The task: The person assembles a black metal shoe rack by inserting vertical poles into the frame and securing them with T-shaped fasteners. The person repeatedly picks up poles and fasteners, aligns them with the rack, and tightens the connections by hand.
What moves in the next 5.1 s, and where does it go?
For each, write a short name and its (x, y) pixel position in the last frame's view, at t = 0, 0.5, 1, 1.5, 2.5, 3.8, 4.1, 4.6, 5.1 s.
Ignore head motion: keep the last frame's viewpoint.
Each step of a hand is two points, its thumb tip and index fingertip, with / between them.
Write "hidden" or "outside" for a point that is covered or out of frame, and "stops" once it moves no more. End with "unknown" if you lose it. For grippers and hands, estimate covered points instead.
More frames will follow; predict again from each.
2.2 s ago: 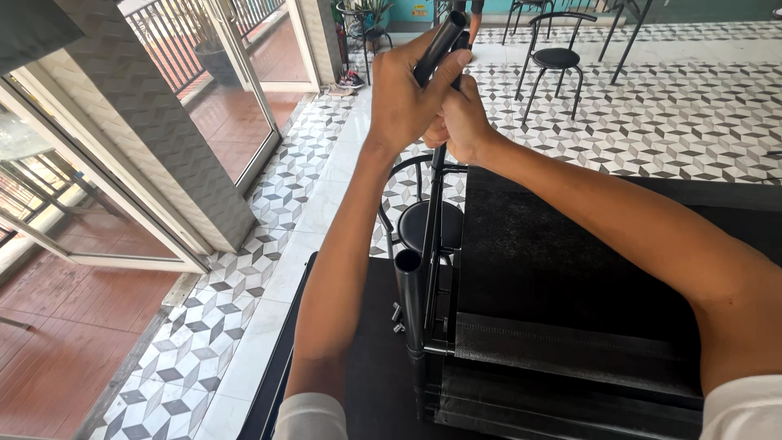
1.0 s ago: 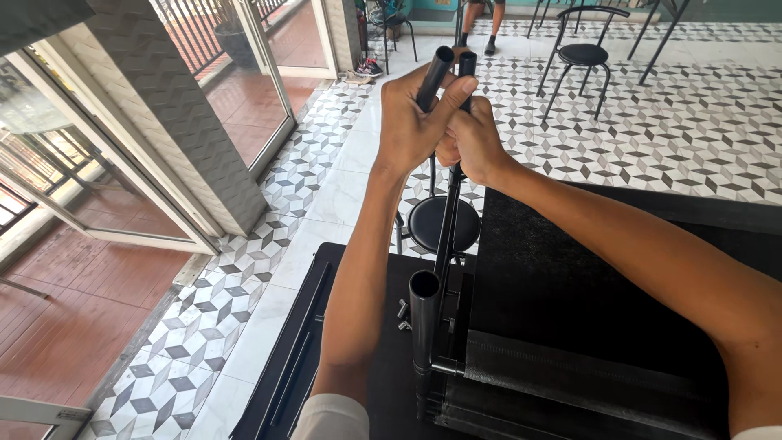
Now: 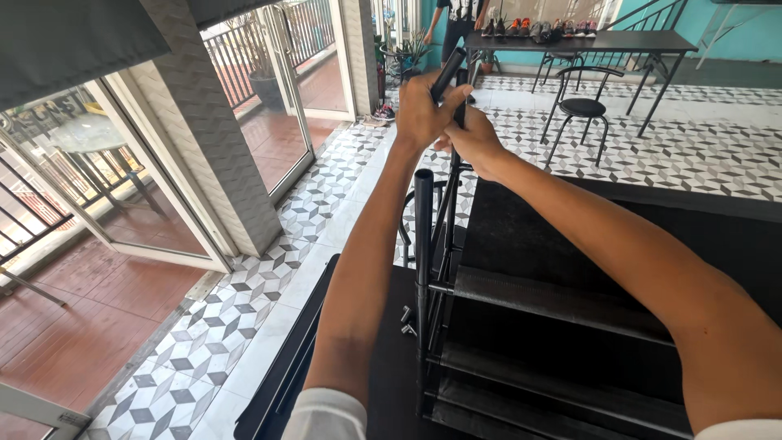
short black metal pole: (444, 79) (439, 82) (404, 94) (324, 174) outside outside outside outside outside
left hand: (472, 88)/(457, 86) (468, 88)/(452, 91) (437, 93)/(417, 90) (323, 140)/(324, 130) outside outside outside outside outside
right hand: (441, 118)/(440, 125) (442, 128)/(443, 135) (441, 145)/(469, 121) (457, 136)/(462, 118) outside outside outside outside outside

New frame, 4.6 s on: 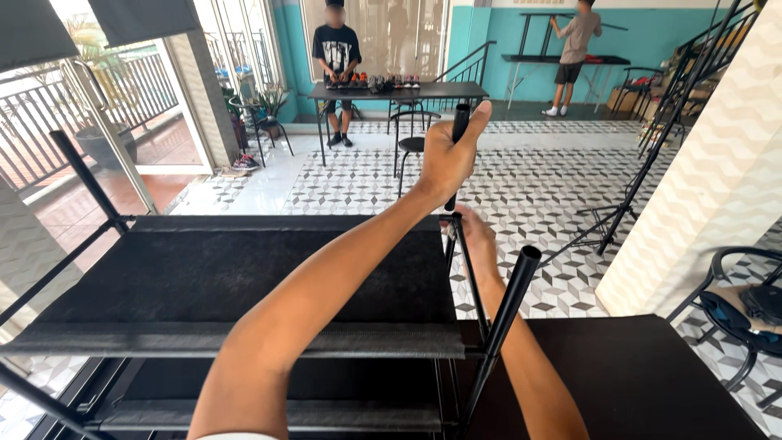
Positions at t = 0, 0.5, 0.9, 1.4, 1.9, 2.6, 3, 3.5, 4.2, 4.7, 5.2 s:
short black metal pole: (456, 158) (469, 165) (475, 164) (476, 162) (478, 161) (476, 158) (475, 157) (473, 158) (462, 155) (460, 155) (454, 157)
left hand: (484, 110)/(463, 158) (490, 122)/(466, 161) (495, 125)/(469, 162) (499, 128)/(471, 163) (504, 137)/(474, 162) (504, 136)/(478, 159) (501, 138)/(474, 162) (498, 141)/(476, 166) (455, 220)/(448, 222) (456, 221)/(444, 225) (453, 215)/(458, 211)
right hand: (473, 212)/(454, 207) (469, 214)/(448, 223) (473, 213)/(452, 224) (474, 210)/(449, 222) (472, 211)/(452, 228) (469, 210)/(451, 224) (470, 211)/(452, 222) (475, 203)/(459, 205) (456, 102)/(467, 130) (462, 103)/(464, 138) (454, 105)/(461, 135)

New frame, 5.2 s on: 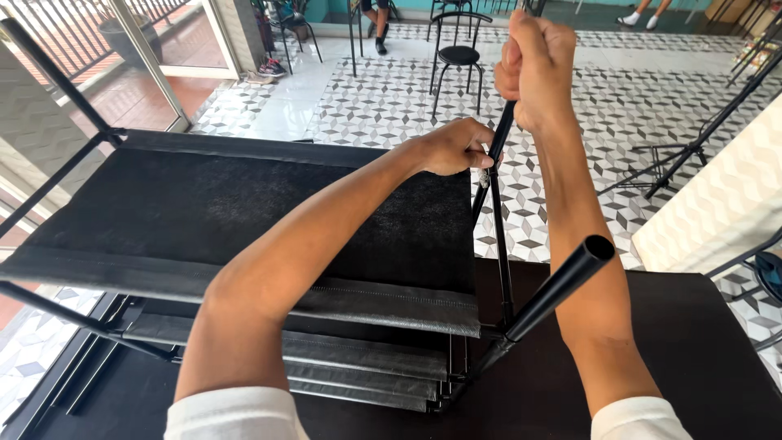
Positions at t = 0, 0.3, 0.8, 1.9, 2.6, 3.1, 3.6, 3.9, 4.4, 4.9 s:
short black metal pole: (512, 93) (508, 90) (520, 97) (542, 101) stops
left hand: (493, 164)/(499, 159) (489, 163)/(493, 154) (470, 189)/(468, 162) (132, 290)/(110, 258) (155, 373)/(165, 368) (149, 414)/(155, 409) (129, 422)/(138, 417) (121, 418)/(131, 414) (118, 413)/(128, 414) (95, 364)/(107, 367)
right hand: (524, 14)/(525, 61) (523, 21)/(516, 66) (539, 52)/(537, 45) (255, 307)/(261, 278) (151, 376)/(148, 360) (116, 412)/(118, 405) (139, 409)/(142, 411) (149, 399)/(151, 405) (154, 395)/(152, 401) (202, 312)/(215, 307)

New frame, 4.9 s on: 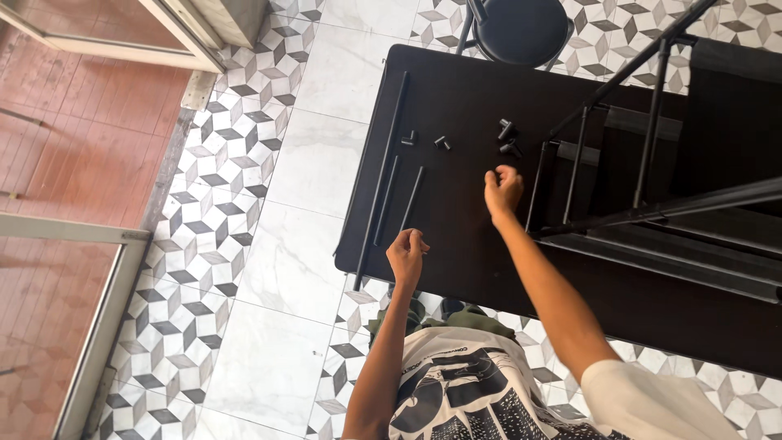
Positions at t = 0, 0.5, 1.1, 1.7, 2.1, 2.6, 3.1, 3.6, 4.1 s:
black plastic corner connector: (510, 148) (506, 147) (488, 172) (510, 189) (512, 194) (503, 195) (625, 129) outside outside
left hand: (414, 231)/(421, 234) (399, 194)/(407, 197) (464, 185)/(466, 160) (505, 199)/(515, 176) (503, 204)/(515, 181) (496, 207)/(507, 182) (606, 145)/(626, 104) outside outside
right hand: (488, 173)/(499, 167) (507, 157)/(519, 145) (489, 186)/(495, 170) (507, 207)/(506, 194) (508, 211)/(514, 192) (510, 216)/(526, 191) (680, 192)/(688, 178) outside outside

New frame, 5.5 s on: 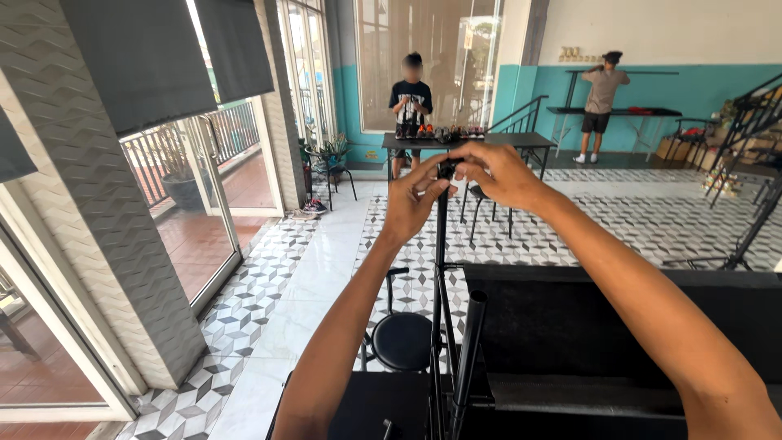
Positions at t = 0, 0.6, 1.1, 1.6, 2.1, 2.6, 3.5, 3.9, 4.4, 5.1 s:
left hand: (446, 185)/(445, 154) (442, 185)/(443, 173) (440, 185)/(443, 175) (438, 186)/(442, 176) (436, 187)/(442, 176) (441, 189)/(444, 179) (446, 184)/(442, 152) (438, 177)/(442, 155) (447, 180)/(443, 153) (445, 187)/(441, 172)
right hand: (460, 167)/(451, 155) (454, 165)/(438, 158) (454, 164)/(438, 158) (449, 164)/(437, 158) (450, 165)/(438, 158) (452, 167)/(441, 162) (458, 164)/(450, 161) (460, 165)/(456, 163) (462, 163)/(457, 158) (429, 187)/(434, 151)

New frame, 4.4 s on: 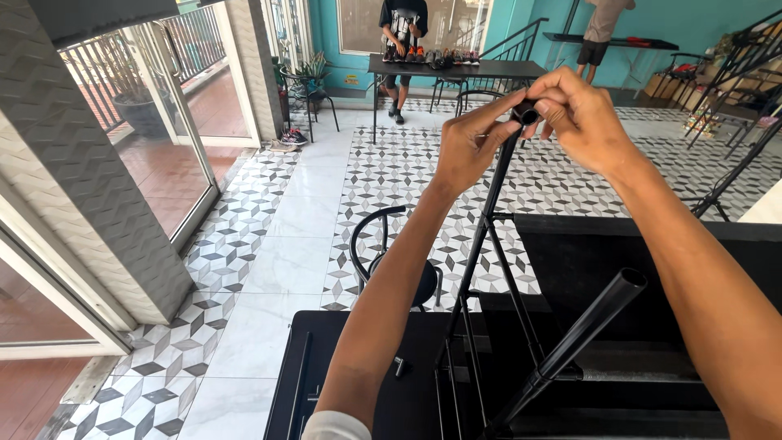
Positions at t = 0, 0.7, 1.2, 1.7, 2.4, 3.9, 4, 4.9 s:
black plastic corner connector: (525, 112) (511, 109) (507, 107) (503, 108) (508, 112) (512, 124) (513, 120) (509, 116)
left hand: (515, 126)/(517, 89) (506, 134)/(502, 114) (507, 133)/(497, 110) (500, 132)/(496, 121) (502, 135)/(498, 133) (513, 143)/(506, 142) (513, 144)/(506, 141) (504, 140)/(507, 130)
right hand: (538, 104)/(533, 97) (495, 135)/(508, 87) (522, 108)/(506, 91) (491, 134)/(495, 91) (498, 130)/(499, 95) (502, 133)/(504, 106) stops

